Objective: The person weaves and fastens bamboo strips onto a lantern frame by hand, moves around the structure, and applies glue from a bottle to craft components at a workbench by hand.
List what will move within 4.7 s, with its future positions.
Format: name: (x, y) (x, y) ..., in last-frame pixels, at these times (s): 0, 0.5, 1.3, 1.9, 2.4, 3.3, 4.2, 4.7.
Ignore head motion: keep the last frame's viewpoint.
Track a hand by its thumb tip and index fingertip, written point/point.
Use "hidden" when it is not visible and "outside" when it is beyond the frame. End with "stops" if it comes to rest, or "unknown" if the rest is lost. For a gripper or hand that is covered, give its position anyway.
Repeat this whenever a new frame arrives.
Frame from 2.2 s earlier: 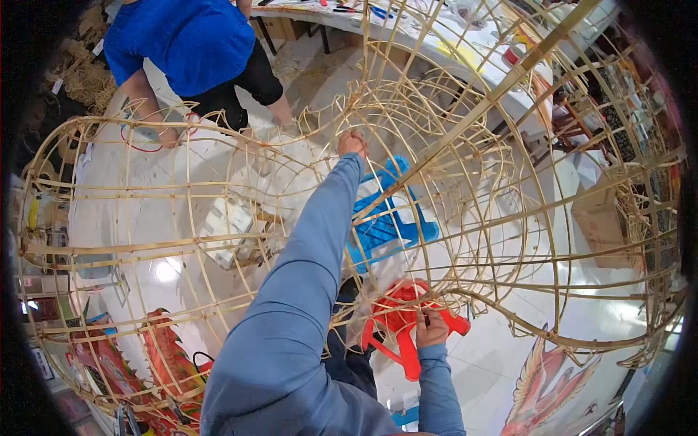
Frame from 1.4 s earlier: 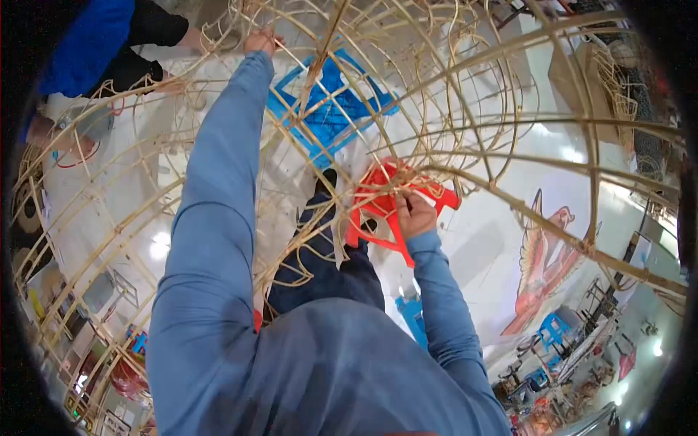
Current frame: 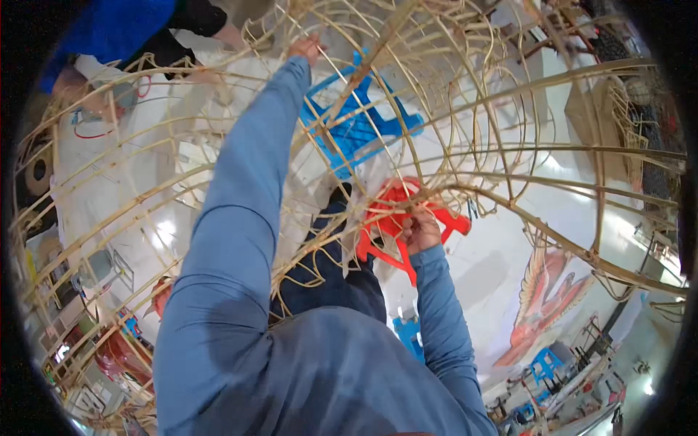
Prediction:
bamboo lantern frame: (365, 120) (355, 90) (370, 103) (355, 95) (336, 118) (336, 118) (344, 129) (344, 126)
left hand: (318, 39)/(322, 41) (311, 40)/(312, 38) (314, 36)/(317, 43) (334, 105)/(332, 104) (396, 371)/(395, 362) (296, 372)/(295, 368) (338, 366)/(340, 363) (335, 368)/(336, 366)
right hand: (419, 208)/(416, 207) (417, 210)/(413, 210) (421, 207)/(415, 207) (428, 294)/(426, 291) (437, 343)/(434, 341) (411, 298)/(413, 290) (385, 205)/(373, 191) (390, 203)/(382, 190)

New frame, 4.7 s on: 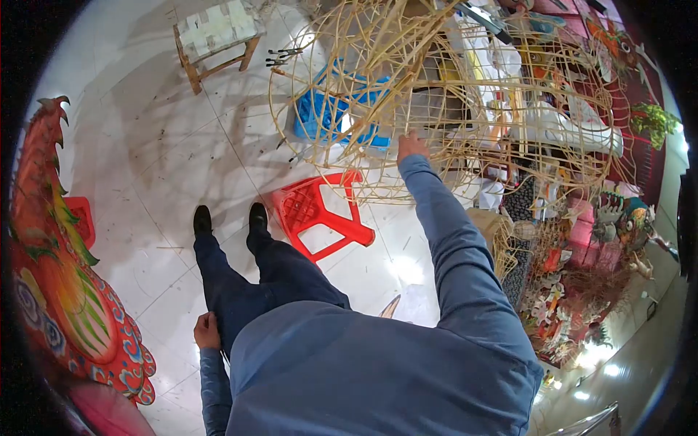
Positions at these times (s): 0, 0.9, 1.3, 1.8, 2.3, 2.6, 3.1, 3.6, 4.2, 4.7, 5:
left hand: (211, 316)/(212, 315) (183, 282)/(182, 281) (158, 278)/(159, 278) (171, 270)/(169, 270) (172, 277)/(167, 276) (170, 277)/(165, 276) unknown
right hand: (406, 148)/(404, 139) (328, 285)/(327, 284) (340, 262)/(339, 264) (322, 272)/(321, 275) (330, 259)/(328, 264) (324, 263)/(323, 269) (330, 262)/(328, 267) stops

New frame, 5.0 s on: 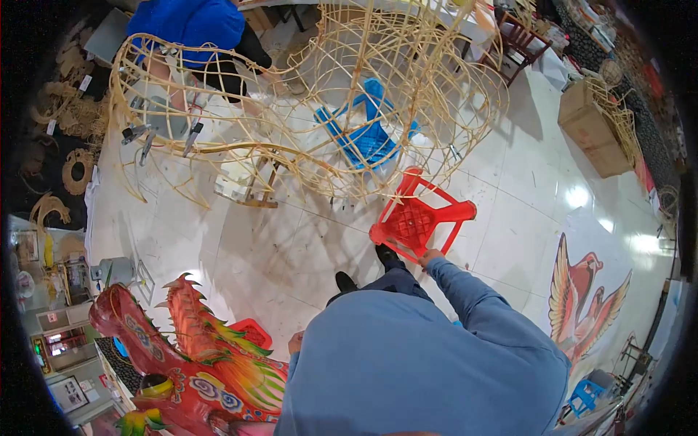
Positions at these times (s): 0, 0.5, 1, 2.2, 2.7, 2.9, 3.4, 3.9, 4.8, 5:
bamboo lantern frame: (338, 100) (338, 100) (338, 100) (338, 102) (336, 100) (333, 99) (326, 98) (341, 99) (356, 100) (356, 103)
marker pen: hidden hidden hidden hidden (414, 138) (414, 138) (412, 136) (420, 161) hidden hidden
left hand: (306, 333)/(304, 334) (306, 331)/(308, 333) (306, 333)/(307, 334) (304, 334)/(303, 335) (303, 350)/(305, 344) (309, 339)/(309, 340) (311, 340)/(314, 341) (325, 271)/(324, 272) (376, 99)/(373, 104) (376, 101)/(374, 106)
right hand: (418, 261)/(424, 264) (418, 256)/(422, 260) (416, 254)/(421, 260) (413, 153)/(418, 152) (407, 145)/(417, 139) (406, 144)/(415, 140) (401, 142)/(412, 145) (418, 162)/(424, 158) (411, 150)/(406, 153) (411, 149)/(405, 152)

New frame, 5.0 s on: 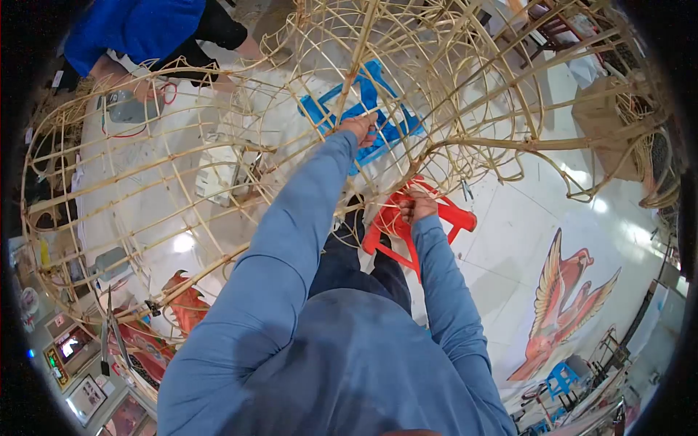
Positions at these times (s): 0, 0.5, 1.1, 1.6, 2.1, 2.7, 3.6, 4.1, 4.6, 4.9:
bamboo lantern frame: (349, 109) (343, 107) (337, 99) (339, 95) (337, 96) (323, 96) stops
left hand: (375, 119)/(373, 125) (380, 124)/(379, 130) (380, 121)/(379, 129) (380, 122)/(379, 129) (377, 127)/(379, 129) (395, 225)/(394, 218) (291, 309)/(289, 307) (248, 319)/(249, 318) (263, 309)/(262, 308) (260, 321)/(260, 319)
right hand: (415, 190)/(408, 190) (414, 188)/(408, 191) (412, 189)/(405, 191) (412, 189)/(405, 192) (420, 210)/(422, 203) (424, 274)/(422, 276) (391, 269)/(393, 269) (360, 291)/(367, 291) (373, 284)/(378, 286) (371, 282)/(374, 286)

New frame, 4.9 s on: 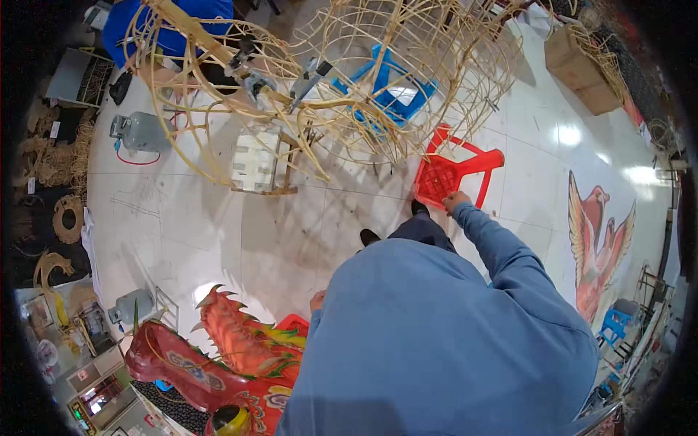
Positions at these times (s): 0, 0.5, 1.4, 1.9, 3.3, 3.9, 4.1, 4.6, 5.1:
bamboo lantern frame: (349, 71) (349, 71) (349, 80) (346, 79) (344, 95) (344, 95) (344, 95) (340, 119) (341, 119)
left hand: (328, 293)/(327, 293) (315, 297)/(314, 296) (346, 291)/(346, 292) (353, 292)/(352, 294) (362, 279)/(360, 280) (382, 232)/(377, 225) (357, 189)/(334, 171) (362, 118)/(315, 129) (362, 108)/(319, 124)
right hand: (444, 201)/(447, 206) (456, 158)/(455, 163) (454, 105)/(449, 106) (450, 104)/(449, 108) (464, 199)/(461, 202) (508, 162)/(505, 165) (480, 87)/(478, 87) (352, 27)/(359, 23) (349, 27)/(355, 24)

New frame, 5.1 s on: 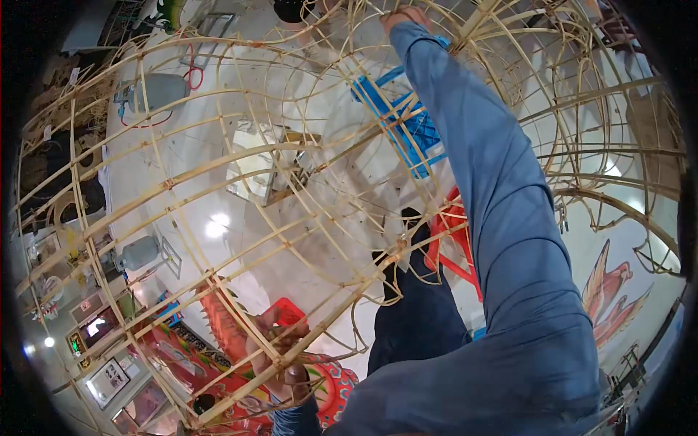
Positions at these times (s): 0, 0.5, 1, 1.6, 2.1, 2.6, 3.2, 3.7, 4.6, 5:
bamboo lantern frame: (354, 147) (357, 143) (356, 141) (366, 150) (390, 190) (403, 159) (374, 122) (378, 128) (377, 153) (377, 153)
left hand: (295, 369)/(252, 318) (260, 346)/(257, 313) (264, 347)/(259, 315) (300, 363)/(281, 341) (324, 402)/(318, 388) (344, 390)/(336, 381) (351, 388)/(343, 378) (351, 386)/(343, 376) (344, 375)/(340, 366) (340, 380)/(336, 371)
right hand: (385, 13)/(397, 8) (387, 16)/(396, 12) (391, 14)/(397, 17) (384, 77)/(401, 63) (501, 316)/(506, 308) (514, 231)/(516, 224) (504, 206)/(497, 213) (511, 220)/(504, 227) (471, 321)/(473, 321) (468, 334)/(470, 334)

